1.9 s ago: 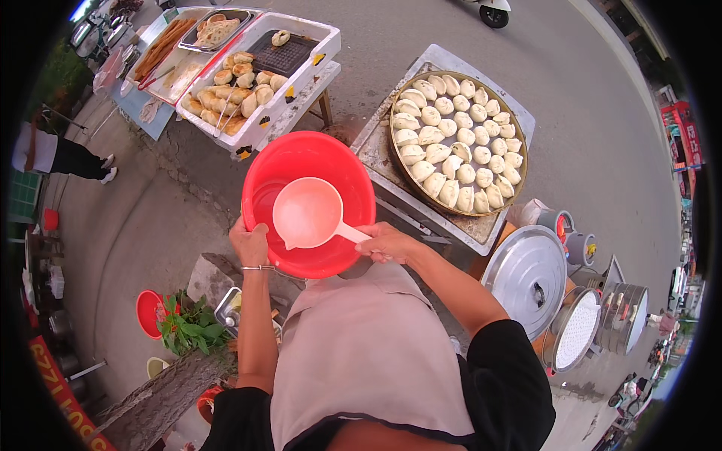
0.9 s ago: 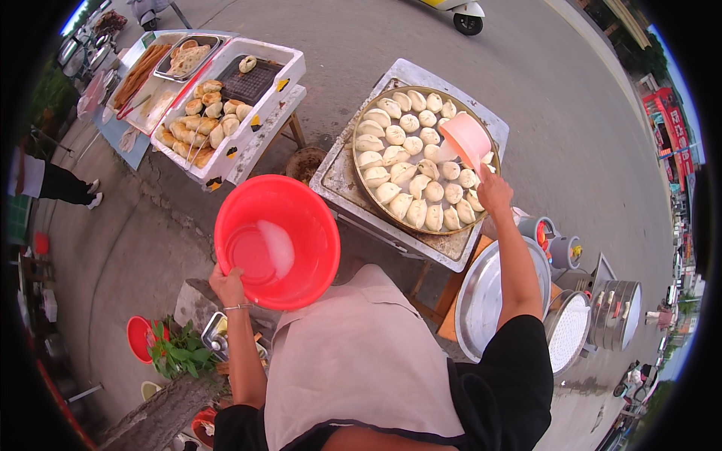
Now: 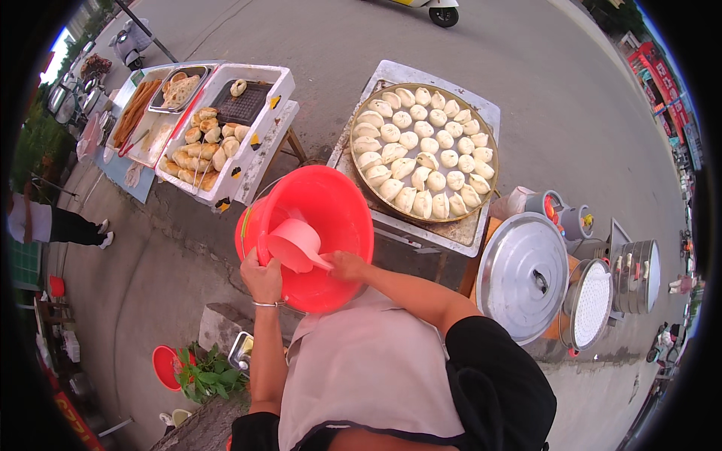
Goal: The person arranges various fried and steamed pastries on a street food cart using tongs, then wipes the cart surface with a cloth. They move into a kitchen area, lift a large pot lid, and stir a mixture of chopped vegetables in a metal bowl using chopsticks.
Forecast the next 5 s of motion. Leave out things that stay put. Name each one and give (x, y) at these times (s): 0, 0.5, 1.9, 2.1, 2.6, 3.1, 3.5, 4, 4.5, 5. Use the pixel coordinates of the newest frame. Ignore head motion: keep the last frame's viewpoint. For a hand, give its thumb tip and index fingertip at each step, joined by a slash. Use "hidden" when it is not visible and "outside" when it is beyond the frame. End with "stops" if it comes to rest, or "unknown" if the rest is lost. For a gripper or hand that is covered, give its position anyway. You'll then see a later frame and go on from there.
red plastic basin: (309, 239) (296, 247) (376, 314) (408, 350) (452, 352) (455, 331) (456, 313) stops
pink plastic ladle: (296, 246) (326, 205) (376, 311) (376, 311) (376, 311) hidden hidden hidden hidden hidden
large round metal lid: (523, 277) (523, 277) (523, 277) (523, 277) (523, 277) (523, 277) (523, 277) (517, 272) (522, 244) (432, 156)
left hand: (271, 259)/(270, 253) (258, 274)/(252, 259) (327, 313)/(333, 299) (369, 336)/(375, 326) (315, 354)/(313, 345) (275, 368)/(272, 366) (304, 351)/(298, 353) (288, 351)/(288, 359) (293, 329)/(295, 339) (243, 306)/(254, 313)
right hand: (329, 265)/(317, 253) (379, 244)/(364, 233) (407, 347)/(416, 344) (407, 382)/(409, 374) (433, 369)/(433, 370) (438, 341)/(438, 340) (483, 364)/(487, 363) (525, 279)/(532, 276) (545, 259)/(552, 249) (454, 147)/(464, 141)

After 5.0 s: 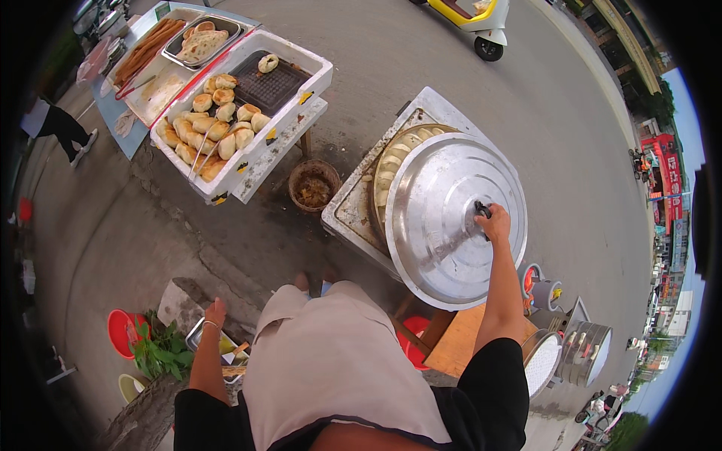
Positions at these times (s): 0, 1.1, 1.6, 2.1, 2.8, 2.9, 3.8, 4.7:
large round metal lid: (456, 220) (441, 195) stops
metal tongs: (204, 153) (204, 153) (213, 143) (257, 96) (271, 71) (268, 68) (207, 110) (237, 96)
round pleated bun with green filling: (269, 63) (269, 63) (269, 63) (269, 63) (255, 52) (253, 53) (192, 97) (196, 99)
left hand: (217, 297)/(226, 305) (191, 195)/(186, 191) (197, 164)/(195, 166) (173, 176)/(178, 172) (151, 208)/(154, 207) (151, 209)/(154, 210) (140, 192)/(144, 192) (130, 185)/(133, 186)
right hand: (479, 219)/(489, 216) (388, 177)/(390, 161) (204, 183)/(211, 180) (255, 108)/(257, 117) (274, 74)/(273, 83) (271, 72)/(271, 81) (209, 117)/(208, 125) (242, 101)/(242, 113)

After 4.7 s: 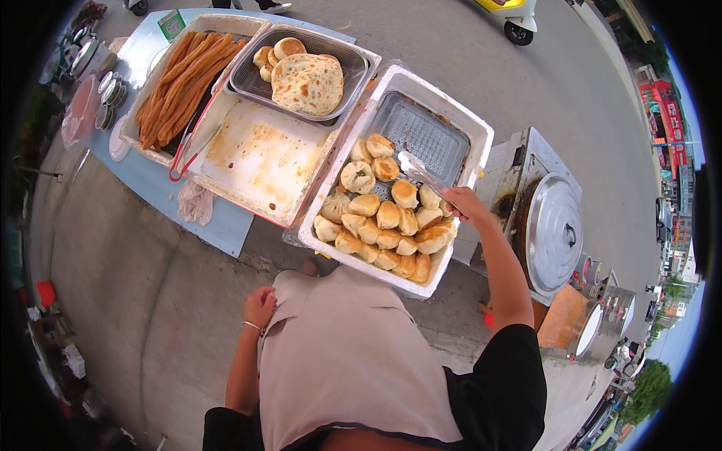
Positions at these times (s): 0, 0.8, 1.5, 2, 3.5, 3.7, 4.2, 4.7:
metal tongs: (425, 177) (405, 160) (416, 220) (425, 239) (416, 179) (425, 175) (428, 165) (425, 177)
left hand: (272, 293)/(274, 291) (283, 296)/(284, 295) (285, 290)/(281, 283) (269, 260)/(270, 253) (286, 309)/(285, 295) (287, 307)/(286, 295) (287, 305)/(287, 298) (292, 300)/(292, 293)
right hand: (444, 191)/(449, 206) (419, 168)/(419, 176) (432, 231)/(430, 241) (436, 260)/(429, 269) (439, 194)/(438, 180) (455, 190)/(454, 178) (446, 187)/(449, 179) (449, 190)/(454, 199)

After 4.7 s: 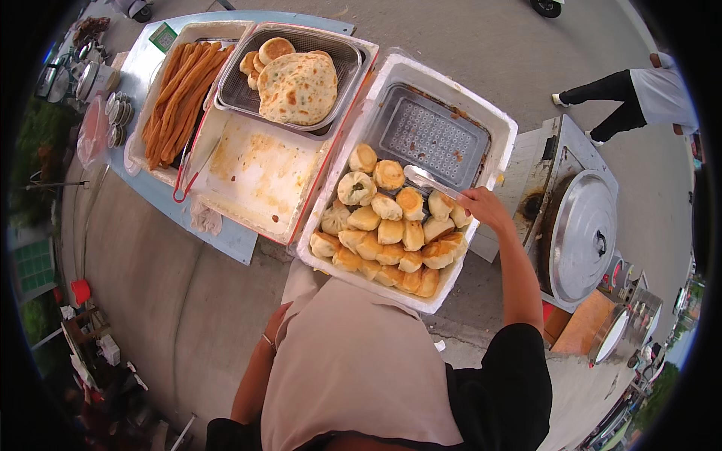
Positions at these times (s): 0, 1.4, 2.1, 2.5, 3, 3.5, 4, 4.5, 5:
metal tongs: (433, 184) (429, 167) (280, 214) (370, 293) (359, 319) (350, 316) (355, 333) (298, 253) (244, 263)
metal spatula with wooden handle: hidden hidden hidden (398, 374) (398, 374) (392, 372) (405, 379) (464, 278) (423, 133)
left hand: (295, 310)/(297, 302) (316, 269)/(323, 254) (277, 244)/(279, 250) (342, 309)/(336, 307) (338, 333)/(329, 330) (331, 333)/(324, 330) (331, 347)/(327, 339) (283, 286)/(281, 280) (258, 295)/(260, 297)
right hand: (460, 198)/(468, 207) (442, 211)/(440, 199) (359, 326)/(364, 320) (320, 367)/(319, 363) (387, 367)/(386, 359) (397, 366)/(398, 361) (394, 375)/(399, 368) (456, 308)/(473, 293) (439, 157)/(440, 142)

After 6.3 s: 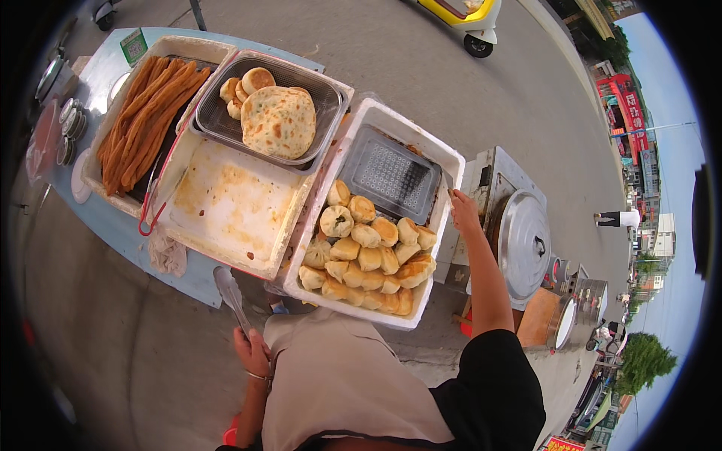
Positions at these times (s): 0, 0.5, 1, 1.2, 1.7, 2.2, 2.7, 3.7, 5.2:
metal tongs: (232, 300) (232, 292) (234, 297) (235, 290) (260, 267) (264, 267) (268, 267) (463, 326) (428, 360)
metal spatula with wooden handle: (448, 187) (450, 202) (450, 182) (472, 202) (498, 280) (396, 270) (420, 271) (494, 339) (425, 379)
left hand: (252, 330)/(254, 332) (250, 325)/(253, 328) (251, 331)/(253, 334) (251, 325)/(255, 327) (260, 303)/(256, 304) (253, 297)/(245, 290) (259, 300)/(257, 296) (446, 363)/(445, 356) (412, 378)/(411, 369)
right hand: (454, 199)/(453, 191) (458, 220)/(456, 210) (449, 188)/(449, 180) (469, 234)/(466, 230) (479, 302)/(472, 302) (415, 312)/(412, 318) (420, 317)/(411, 313) (455, 364)/(465, 345) (364, 410)/(362, 406)

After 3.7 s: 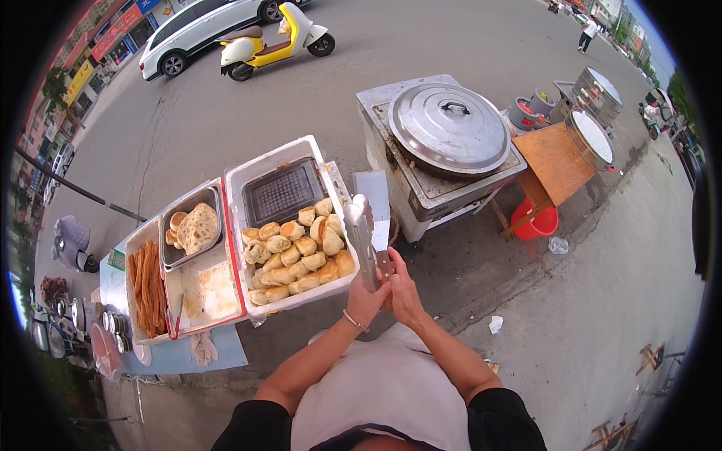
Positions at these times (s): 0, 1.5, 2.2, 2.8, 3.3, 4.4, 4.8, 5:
metal tongs: (362, 239) (458, 294) (450, 255) (444, 275) (450, 255) (468, 307) (454, 316) (445, 306)
metal spatula with wooden handle: (377, 222) (462, 309) (467, 273) (457, 246) (467, 269) (470, 328) (463, 367) (439, 406)
bamboo pot brush: hidden (478, 394) (469, 294) (483, 268) (509, 337) (491, 380) stops
left hand: (391, 282)/(379, 278) (450, 322)/(448, 315) (449, 291)/(447, 284) (421, 255)/(442, 250) (437, 287)/(442, 276) (457, 334)/(456, 328) (442, 336)/(439, 333) (432, 328)/(429, 325)
right hand: (390, 277)/(392, 252) (486, 383)/(481, 381) (471, 340)/(481, 318) (497, 311)/(503, 287) (493, 344)/(489, 343) (461, 342)/(449, 337) (448, 363)/(444, 361) (425, 396)/(418, 395)

